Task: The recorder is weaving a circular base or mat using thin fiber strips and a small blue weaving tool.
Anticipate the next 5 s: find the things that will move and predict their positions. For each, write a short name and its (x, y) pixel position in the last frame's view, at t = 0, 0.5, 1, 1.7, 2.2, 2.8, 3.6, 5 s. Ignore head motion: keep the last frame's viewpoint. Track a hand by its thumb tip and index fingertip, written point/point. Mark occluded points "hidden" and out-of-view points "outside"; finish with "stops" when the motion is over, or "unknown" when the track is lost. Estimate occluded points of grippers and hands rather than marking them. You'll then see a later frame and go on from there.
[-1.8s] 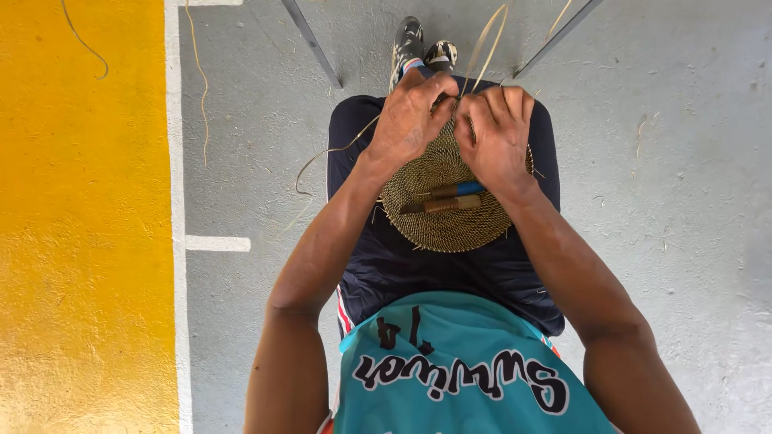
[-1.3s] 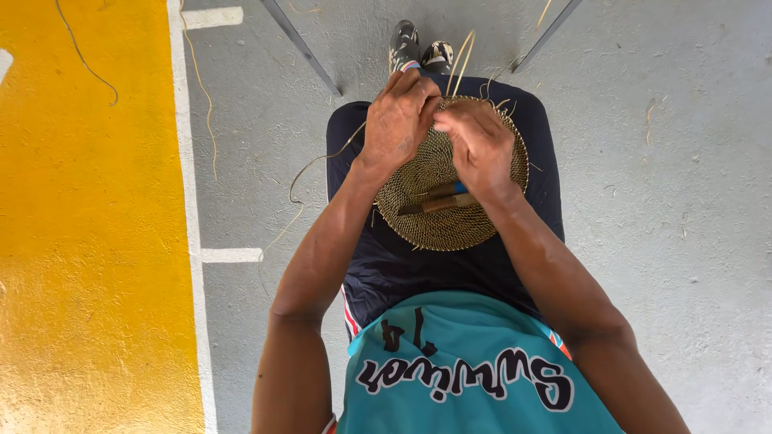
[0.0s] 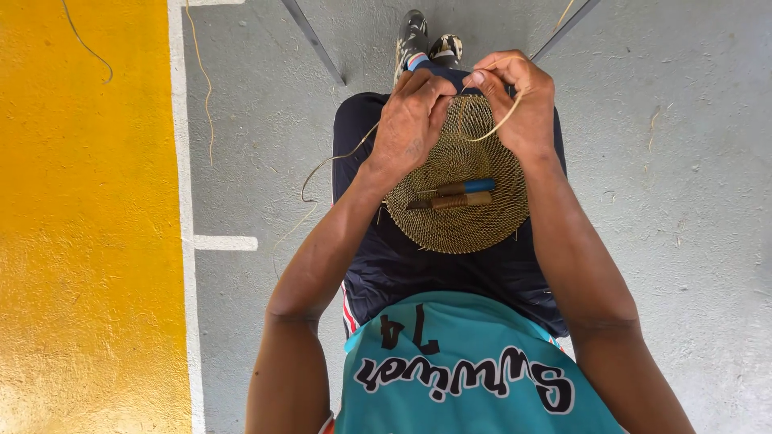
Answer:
pale fiber strip: (514, 106) (520, 80) (503, 80) (519, 84) (519, 86) (518, 79) (503, 73) (476, 52)
dark fiber strip: (330, 158) (328, 161) (323, 154) (308, 215) (328, 192) (318, 169) (340, 182) (332, 159)
left hand: (449, 99)/(449, 93) (453, 101)/(450, 96) (451, 101)/(448, 97) (454, 125)/(432, 126) (450, 102)/(430, 99) (447, 98)/(432, 88) (458, 93)/(443, 80) (444, 101)/(472, 85)
right hand: (474, 73)/(478, 68) (464, 89)/(468, 94) (469, 91)/(468, 95) (482, 101)/(487, 94) (478, 105)/(482, 96) (477, 100)/(480, 91) (476, 96)/(477, 88) (479, 110)/(480, 99)

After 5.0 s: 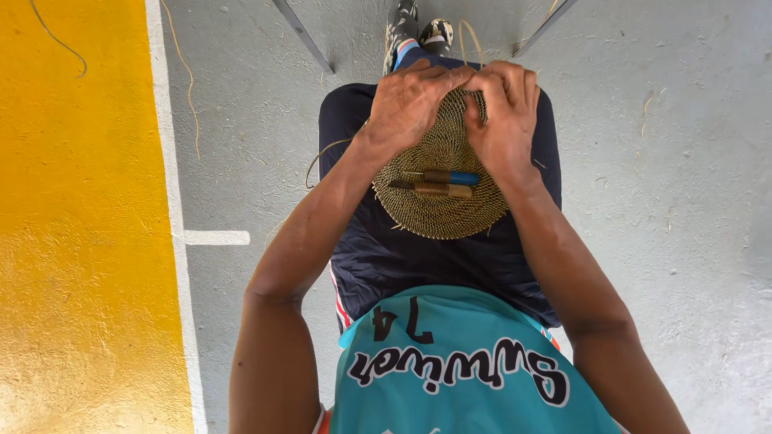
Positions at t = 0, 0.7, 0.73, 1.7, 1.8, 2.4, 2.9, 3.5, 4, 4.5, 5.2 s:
round woven mat: (442, 164) (453, 159) (453, 159) (451, 160) (451, 159) (452, 160) (452, 162) (452, 164) (452, 163) (458, 157) (450, 166)
pale fiber strip: (472, 34) (453, 145) (457, 152) (503, 67) (503, 67) (514, 55) (508, 53) (518, 58) (514, 63) (527, 61) (493, 56)
left hand: (439, 86)/(468, 68) (436, 94)/(464, 77) (436, 94)/(463, 77) (442, 79)/(441, 68) (442, 78)/(441, 68) (436, 81)/(443, 66) (433, 85)/(444, 62) (434, 88)/(445, 66) stops
right hand: (475, 94)/(476, 82) (420, 202)/(415, 201) (418, 215)/(418, 219) (469, 57)/(471, 56) (469, 59)/(473, 58) (461, 71)/(460, 72) (460, 72)/(459, 73) (458, 76)/(463, 78) (457, 78)/(460, 79) (458, 102)/(452, 104) (460, 126)/(474, 88)

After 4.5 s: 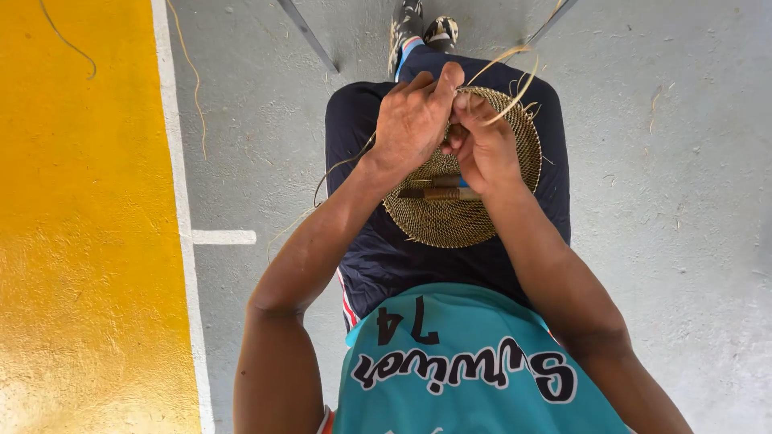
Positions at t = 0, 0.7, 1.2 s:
pale fiber strip: (532, 72) (498, 67) (492, 47)
right hand: (463, 111)/(457, 113) (465, 136)/(479, 98) (468, 95)/(472, 91)

